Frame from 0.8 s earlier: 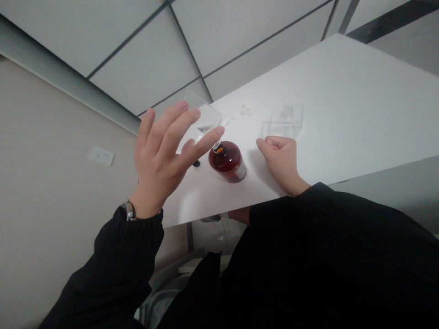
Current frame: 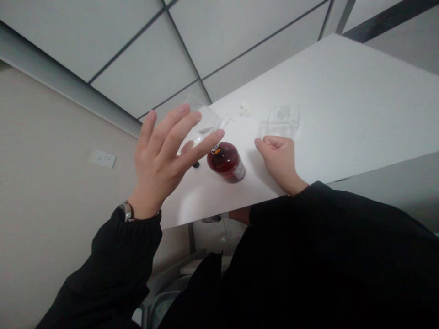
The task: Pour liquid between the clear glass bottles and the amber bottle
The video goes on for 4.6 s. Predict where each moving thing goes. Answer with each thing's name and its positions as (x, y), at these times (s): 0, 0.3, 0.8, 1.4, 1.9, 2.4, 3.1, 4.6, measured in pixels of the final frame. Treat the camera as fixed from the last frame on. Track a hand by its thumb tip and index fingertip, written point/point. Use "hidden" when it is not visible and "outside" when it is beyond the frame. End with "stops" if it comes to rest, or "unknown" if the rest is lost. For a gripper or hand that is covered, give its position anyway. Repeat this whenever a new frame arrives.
square clear glass bottle: (199, 121) (200, 121) (202, 121) (202, 121) (202, 122) (199, 124) (198, 125) (186, 152)
left hand: (201, 155)/(217, 134) (200, 153)/(220, 135) (198, 152)/(222, 136) (195, 148)/(226, 138) (196, 149)/(228, 141) (198, 151)/(230, 140) (200, 150)/(228, 144) (194, 162)/(178, 134)

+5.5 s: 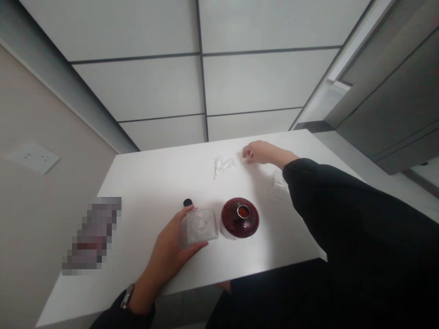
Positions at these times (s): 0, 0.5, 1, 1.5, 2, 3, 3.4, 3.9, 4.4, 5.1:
amber bottle: (239, 218) (239, 218) (239, 218) (238, 219) (233, 205) (229, 185) (232, 191) (232, 189) (232, 196) (233, 210)
crumpled white tissue: (246, 157) (241, 164) (264, 228) (264, 231) (263, 237) (230, 225) (263, 213) (229, 230) (261, 227) (242, 191)
left hand: (200, 238)/(191, 209) (202, 235)/(191, 206) (207, 242)/(182, 197) (245, 215)/(251, 206) (234, 197)/(242, 170) (233, 178)/(243, 140) (237, 182)/(246, 150) (237, 181)/(245, 151) (238, 186)/(244, 162) (238, 202)/(244, 178)
right hand: (243, 161)/(245, 157) (250, 166)/(245, 168) (277, 238)/(271, 239) (276, 241)/(270, 238) (276, 248)/(270, 245) (235, 234)/(232, 235) (271, 217)/(266, 219) (236, 236)/(233, 236) (274, 240)/(264, 238) (270, 211)/(263, 206)

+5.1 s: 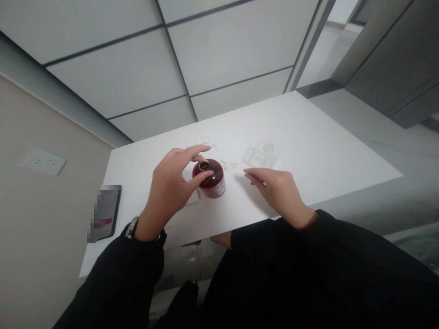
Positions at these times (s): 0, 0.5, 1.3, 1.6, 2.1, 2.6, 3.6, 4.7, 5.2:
amber bottle: (211, 179) (211, 182) (243, 168) (243, 166) (244, 172) (231, 182) (221, 186) (216, 184) (216, 182)
square clear glass bottle: (186, 198) (185, 201) (201, 171) (202, 168) (197, 167) stops
small black bottle cap: (177, 181) (177, 181) (177, 181) (177, 181) (177, 181) (177, 181) (177, 170) (209, 175) (211, 173)
left hand: (208, 170)/(209, 147) (195, 211)/(174, 181) (208, 182)/(199, 162) (209, 181)/(199, 161) (206, 177)/(194, 158) (179, 168)/(174, 152) (178, 172)/(183, 166) (212, 176)/(218, 170) (205, 174)/(218, 145)
right hand: (247, 177)/(243, 174) (208, 204)/(216, 161) (232, 183)/(241, 152) (231, 182)/(242, 154) (232, 188)/(244, 158) (220, 201)/(230, 169) (212, 206)/(218, 171) (207, 203)/(211, 168) (208, 203)/(210, 167)

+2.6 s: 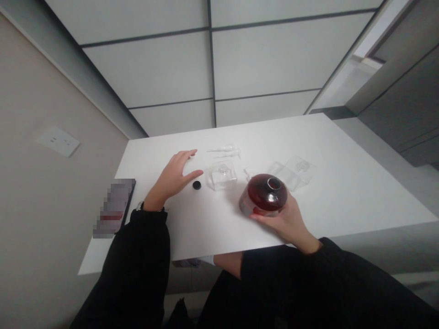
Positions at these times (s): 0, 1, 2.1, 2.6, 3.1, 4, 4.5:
amber bottle: (264, 197) (251, 198) (245, 195) (244, 194) (246, 193) (249, 196) (249, 196)
small black bottle cap: (197, 185) (199, 172) (254, 188) (262, 188) (257, 183) (254, 186) (254, 186)
left hand: (204, 171)/(198, 153) (198, 174)/(203, 169) (252, 189)/(261, 183) (250, 187)/(272, 158) (260, 187)/(260, 179) (215, 169)/(214, 142) (221, 184)/(215, 156)
right hand: (247, 214)/(259, 182) (237, 219)/(245, 181) (232, 214)/(240, 178) (233, 215)/(238, 176) (234, 213)/(239, 175) (285, 203)/(278, 191) (284, 177)/(297, 156)

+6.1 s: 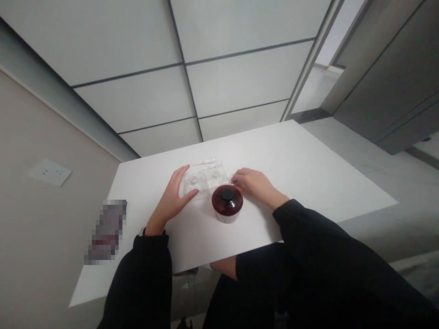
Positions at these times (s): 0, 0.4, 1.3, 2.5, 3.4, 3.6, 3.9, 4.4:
amber bottle: (227, 203) (227, 203) (228, 202) (245, 205) stops
square clear glass bottle: (195, 184) (196, 186) (197, 190) hidden (209, 205) stops
small black bottle cap: (227, 195) (227, 195) (226, 192) hidden (191, 187) (191, 188) (188, 187) (183, 186)
crumpled white tissue: (233, 180) (257, 168) stops
left hand: (199, 189)/(191, 166) (216, 185)/(212, 164) (204, 200)/(195, 173) (242, 206)/(266, 202) (194, 190)/(195, 184) (192, 191)/(195, 186) (190, 190)/(193, 184) (186, 185)/(186, 178)
right hand: (234, 185)/(233, 186) (261, 170)/(256, 167) (220, 222)/(227, 186) (231, 218)/(236, 187) (232, 220)/(239, 187) stops

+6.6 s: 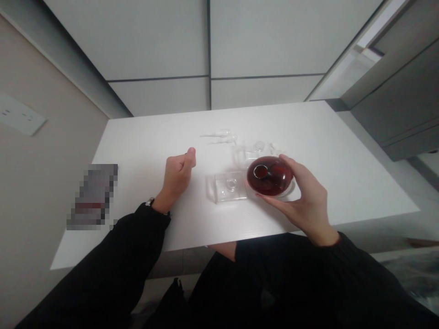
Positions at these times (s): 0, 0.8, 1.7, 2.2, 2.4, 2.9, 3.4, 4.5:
amber bottle: (271, 177) (264, 177) (262, 176) (262, 175) stops
right hand: (258, 193)/(281, 155) (260, 187)/(271, 157) (262, 183)/(266, 158) (265, 181)/(265, 158) (265, 182)/(265, 157) (268, 180)/(264, 156) (270, 180)/(264, 157) (270, 181)/(265, 160)

